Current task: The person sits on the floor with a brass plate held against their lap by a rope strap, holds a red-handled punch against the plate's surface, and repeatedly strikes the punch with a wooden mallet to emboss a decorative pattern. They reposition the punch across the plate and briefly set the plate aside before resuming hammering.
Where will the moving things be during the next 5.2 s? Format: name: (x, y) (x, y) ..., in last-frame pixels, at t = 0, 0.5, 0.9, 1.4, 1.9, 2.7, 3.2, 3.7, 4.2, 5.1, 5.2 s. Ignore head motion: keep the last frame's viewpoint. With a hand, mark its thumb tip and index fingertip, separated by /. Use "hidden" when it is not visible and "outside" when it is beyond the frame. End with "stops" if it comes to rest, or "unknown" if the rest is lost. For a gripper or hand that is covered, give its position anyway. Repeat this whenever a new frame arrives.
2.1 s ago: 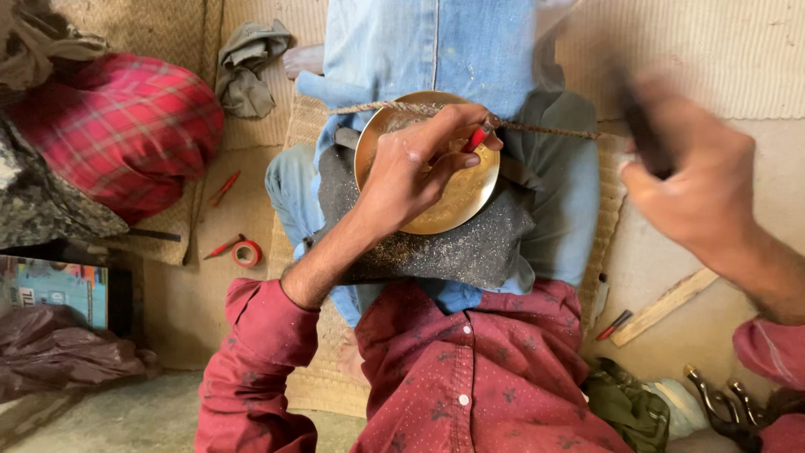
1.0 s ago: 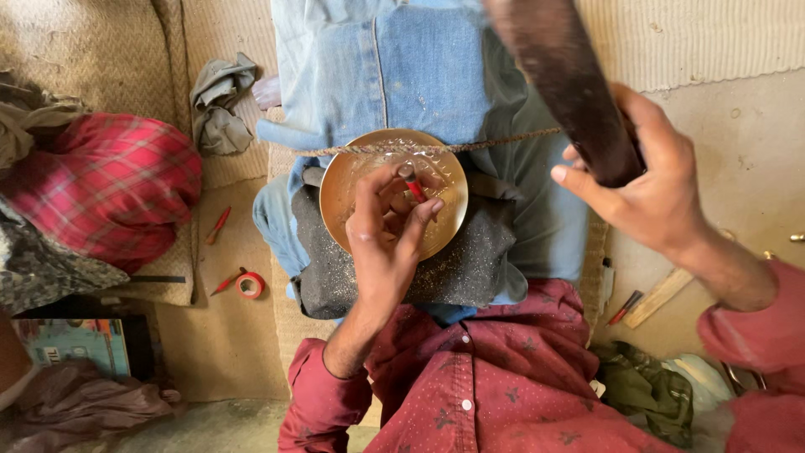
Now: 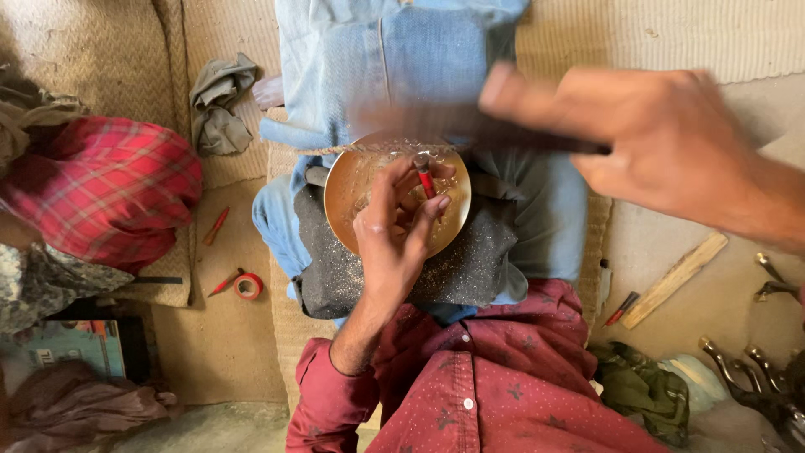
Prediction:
dark wooden mallet: (509, 131) (521, 88) (514, 135) (522, 118) (521, 139) (525, 153) (506, 147) (503, 128) (510, 153) (577, 97) (526, 145)
red-handled punch: (426, 180) (429, 179) (429, 182) (433, 182) (437, 183) (440, 185) (433, 182) (436, 180) (439, 185) stops
left hand: (440, 197)/(419, 158) (438, 199)/(414, 159) (442, 201)/(421, 160) (444, 200)/(425, 161) (446, 200)/(432, 160) (445, 204)/(434, 167) (441, 203)/(426, 158) (442, 204)/(431, 160) (439, 206)/(427, 176) (445, 205)/(440, 162) (448, 207)/(441, 164)
right hand: (581, 158)/(492, 94) (568, 147)/(506, 41) (612, 157)/(515, 112) (612, 167)/(530, 118) (609, 172)/(529, 126) (596, 186)/(539, 120) (559, 170)/(517, 108) (566, 174)/(506, 108) (567, 180)/(523, 100) (581, 179)/(554, 117) (585, 183)/(558, 102)

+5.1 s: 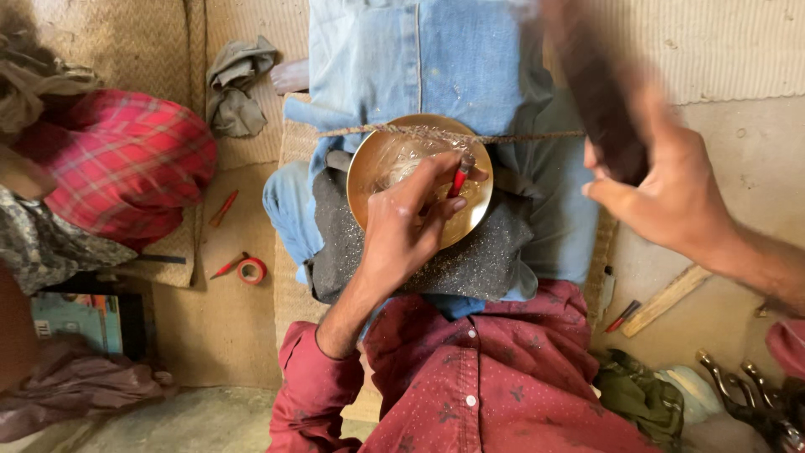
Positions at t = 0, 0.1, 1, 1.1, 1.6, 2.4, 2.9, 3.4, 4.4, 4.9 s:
dark wooden mallet: (597, 101) (543, 146) (559, 159) (553, 170) (649, 154) (511, 89) (497, 78) (512, 94) (497, 147) (623, 139)
red-handled punch: (459, 180) (458, 179) (467, 184) (461, 186) (334, 129) (368, 117) (374, 125) (370, 124) (362, 137) (455, 177)
round brass plate: (420, 184) (420, 184) (420, 184) (420, 184) (420, 184) (426, 176) (430, 171) (433, 172) (426, 179) (426, 185)
left hand: (457, 200)/(457, 156) (460, 202)/(456, 158) (463, 202)/(465, 163) (461, 203)/(462, 168) (335, 145)/(330, 104) (367, 137)/(373, 97) (366, 149)/(375, 108) (367, 147)/(371, 109) (349, 158)/(358, 121) (474, 200)/(448, 158)
right hand: (594, 183)/(574, 118) (598, 187)/(578, 104) (613, 207)/(577, 140) (606, 204)/(585, 144) (562, 204)/(583, 185) (501, 172)/(525, 136) (499, 172)/(515, 106) (498, 184)/(525, 131) (488, 209)/(519, 172) (565, 209)/(591, 193)

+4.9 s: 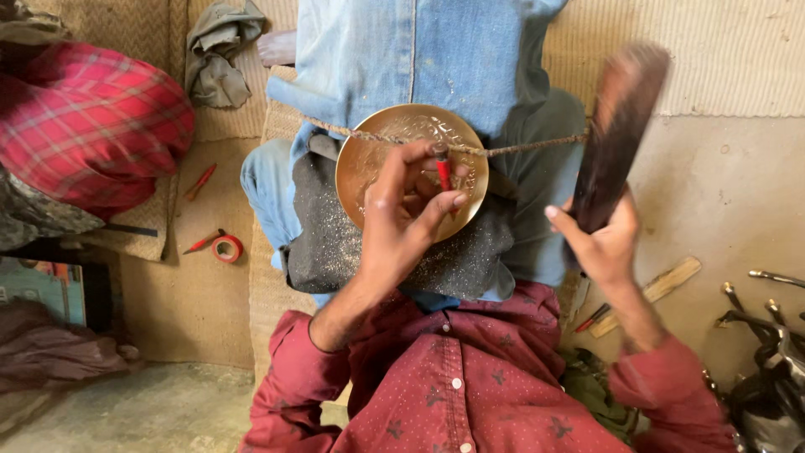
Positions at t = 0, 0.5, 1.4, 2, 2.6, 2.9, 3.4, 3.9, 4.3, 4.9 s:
dark wooden mallet: (613, 145) (581, 103) (547, 145) (578, 102) (550, 117) (540, 145) (559, 135) (547, 165) (551, 171) (639, 121)
red-handled punch: (443, 170) (450, 174) (454, 176) (456, 177) (449, 178) (449, 180) (452, 179) (455, 182) stops
left hand: (460, 195)/(437, 150) (456, 199)/(442, 150) (461, 198)/(448, 151) (463, 196)/(454, 150) (448, 201)/(444, 155) (453, 203)/(447, 156) (452, 203)/(449, 156) (456, 203)/(452, 159) (456, 204)/(456, 165) (458, 203)/(464, 160)
right hand: (549, 210)/(575, 196) (573, 188)/(615, 83) (606, 181)/(560, 92) (619, 184)/(564, 102) (592, 192)/(559, 99) (587, 189)/(560, 99) (598, 202)/(560, 126) (589, 211)/(585, 119) (595, 206)/(585, 121) (587, 203)/(597, 156)

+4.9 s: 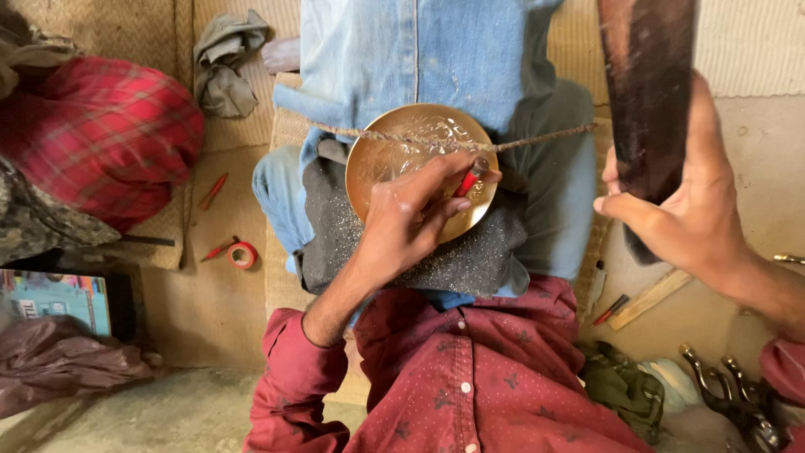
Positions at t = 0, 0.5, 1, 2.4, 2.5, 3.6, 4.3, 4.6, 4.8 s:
dark wooden mallet: (650, 107) (620, 118) (559, 174) (622, 208) (613, 182) (510, 164) (509, 165) (557, 131) (542, 147)
red-handled punch: (469, 180) (471, 180) (467, 187) (434, 179) (434, 181) (436, 183) (441, 184) stops
left hand: (469, 199)/(472, 156) (466, 201)/(473, 157) (457, 203)/(472, 169) (436, 203)/(426, 159) (436, 205)/(429, 161) (431, 206)/(419, 180) (436, 206)/(433, 171) (434, 205)/(438, 162) (433, 205)/(439, 162)
right hand: (600, 193)/(609, 145) (611, 198)/(595, 128) (611, 212)/(604, 134) (555, 219)/(585, 199) (550, 216)/(585, 194) (569, 204)/(560, 137) (568, 205)/(566, 127) (564, 214)/(579, 120) (564, 216)/(562, 143)

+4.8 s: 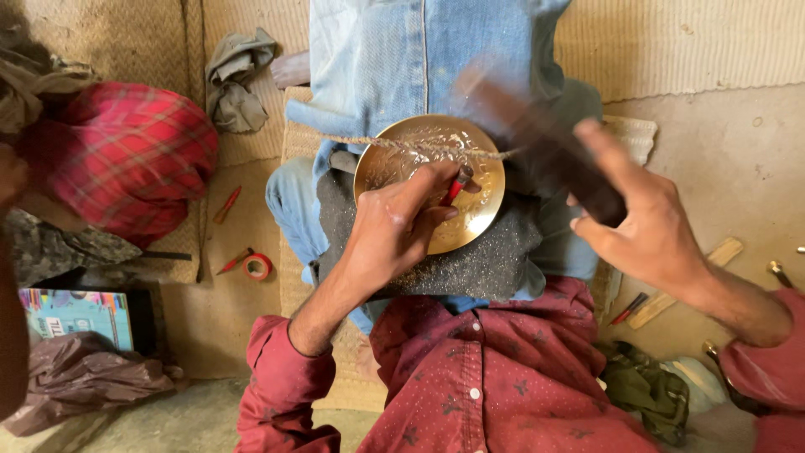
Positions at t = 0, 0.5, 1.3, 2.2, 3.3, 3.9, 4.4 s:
dark wooden mallet: (551, 147) (599, 127) (539, 178) (729, 141) (688, 114) (536, 165) (569, 141)
right hand: (577, 215)/(572, 143) (578, 225)/(592, 135) (577, 232)/(581, 157) (619, 186)/(662, 154) (603, 184)/(701, 80) (587, 200)/(579, 131) (585, 200)/(575, 138)

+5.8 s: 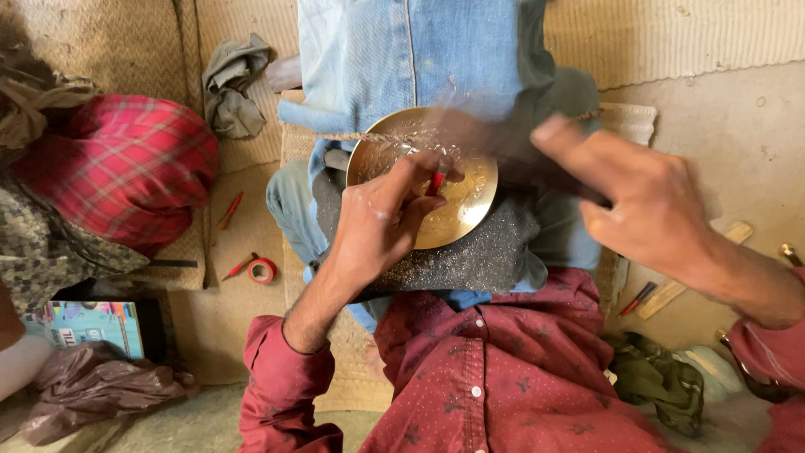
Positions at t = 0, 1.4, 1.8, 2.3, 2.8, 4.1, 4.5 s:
dark wooden mallet: (528, 157) (575, 142) (554, 159) (602, 125) (573, 136) (609, 136) (539, 174)
red-handled punch: (438, 179) (452, 179) (454, 180) (459, 181) (460, 182) (463, 186) (453, 187)
left hand: (439, 200)/(434, 163) (438, 202)/(448, 164) (444, 204)/(452, 165) (443, 204)/(459, 164) (444, 202)/(458, 166) (442, 206)/(462, 168) (441, 205)/(452, 173)
right hand: (585, 192)/(555, 118) (579, 211)/(592, 116) (579, 215)/(580, 131) (576, 212)/(590, 153) (584, 213)/(580, 150) (591, 204)/(612, 150) (587, 212)/(585, 155)

